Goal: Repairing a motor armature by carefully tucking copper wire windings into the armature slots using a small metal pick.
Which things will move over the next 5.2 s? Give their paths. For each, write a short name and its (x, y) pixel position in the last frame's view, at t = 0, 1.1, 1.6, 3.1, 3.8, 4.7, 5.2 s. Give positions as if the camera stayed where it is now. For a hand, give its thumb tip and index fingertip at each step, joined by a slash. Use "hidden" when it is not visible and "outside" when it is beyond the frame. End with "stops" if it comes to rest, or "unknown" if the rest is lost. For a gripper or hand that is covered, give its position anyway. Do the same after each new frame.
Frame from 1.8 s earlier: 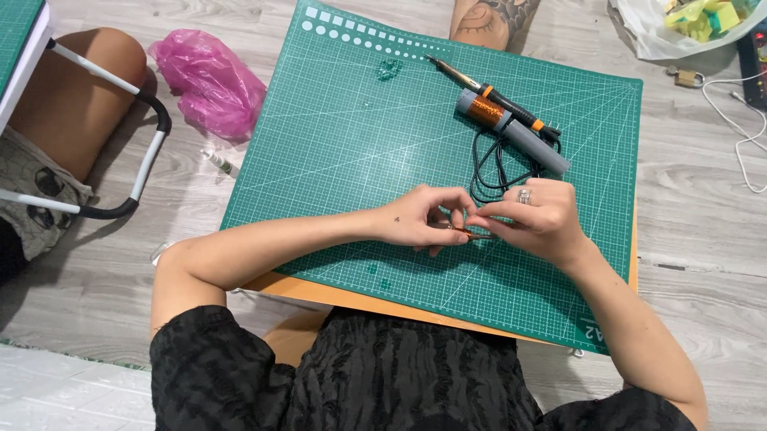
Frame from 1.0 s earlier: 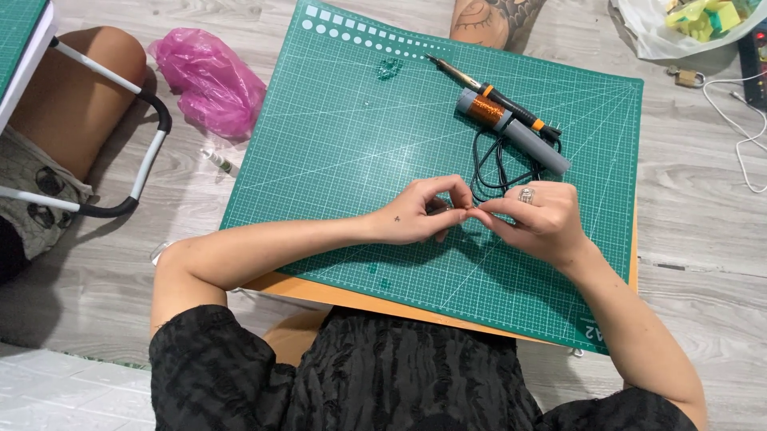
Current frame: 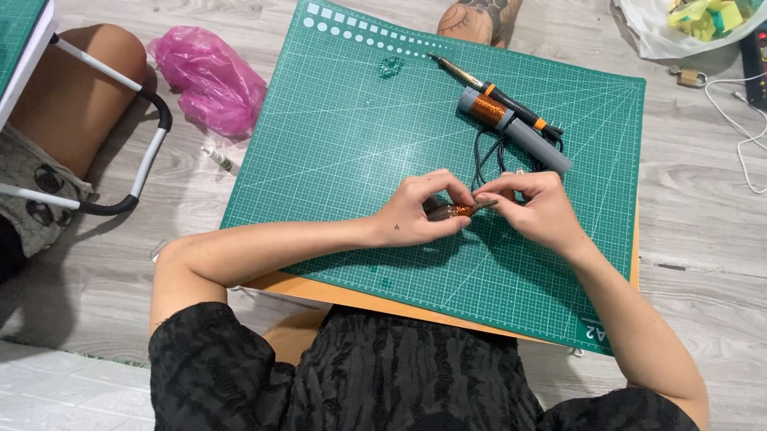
small dark-handled metal shaft with copper winding: (460, 211) (459, 231) (462, 230) (451, 184) (461, 232) (464, 229) (452, 187)
left hand: (468, 219)/(472, 203) (466, 235)/(471, 230) (469, 242)/(476, 205) (454, 185)/(457, 178) (469, 236)/(471, 225) (471, 237)/(478, 197) (460, 189)/(467, 180)
right hand: (479, 199)/(478, 198) (473, 200)/(473, 198) (481, 205)/(481, 205) (484, 190)/(471, 196) (475, 216)/(469, 223) (484, 199)/(483, 203) (480, 198)/(481, 203)

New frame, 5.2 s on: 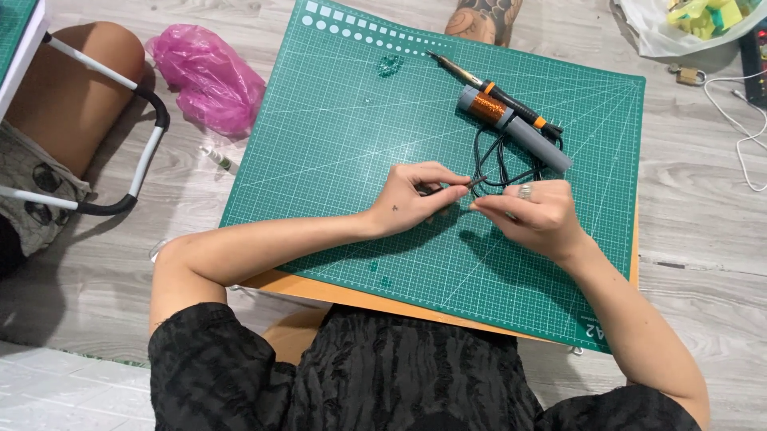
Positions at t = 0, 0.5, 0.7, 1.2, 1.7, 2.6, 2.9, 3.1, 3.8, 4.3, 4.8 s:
small dark-handled metal shaft with copper winding: (453, 186) (457, 201) (462, 224) (463, 220) (459, 187) (453, 183) (452, 184) (452, 185) (450, 182) (451, 186) (457, 190)
left hand: (460, 188)/(468, 179) (464, 206)/(472, 197) (470, 229)/(474, 220) (470, 226)/(473, 208) (460, 184)/(466, 183) (459, 187)/(465, 177) (459, 186)/(465, 176) (461, 187)/(466, 179) (455, 184)/(462, 176) (457, 186)/(463, 179) (461, 193)/(465, 179)
right hand: (481, 196)/(482, 202) (486, 200)/(470, 200) (478, 209)/(468, 209) (482, 204)/(483, 208) (476, 196)/(478, 199) (484, 190)/(473, 190) (486, 187)/(476, 189) (493, 180)/(483, 188) (485, 191)/(468, 189) (481, 196)/(466, 196) (485, 198)/(472, 204)

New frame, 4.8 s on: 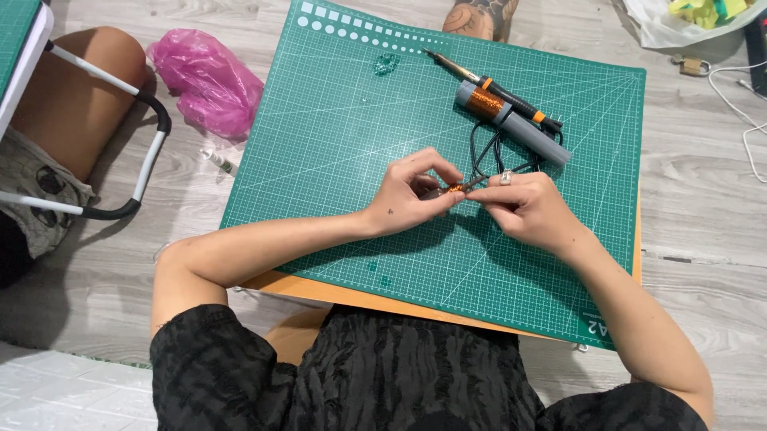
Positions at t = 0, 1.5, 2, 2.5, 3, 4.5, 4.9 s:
small dark-handled metal shaft with copper winding: (454, 189) (462, 225) (459, 222) (459, 206) (456, 185) (453, 223) (457, 223)
left hand: (458, 192)/(462, 178) (466, 232)/(470, 209) (465, 232)/(466, 222) (463, 205)/(466, 203) (456, 186)/(460, 180) (461, 231)/(463, 222) (460, 233)/(464, 223)
right hand: (482, 196)/(470, 202) (477, 205)/(486, 206) (472, 210)/(485, 213) (475, 202)/(481, 206) (475, 195)/(473, 197) (472, 214)/(472, 215) (472, 213)/(472, 213)

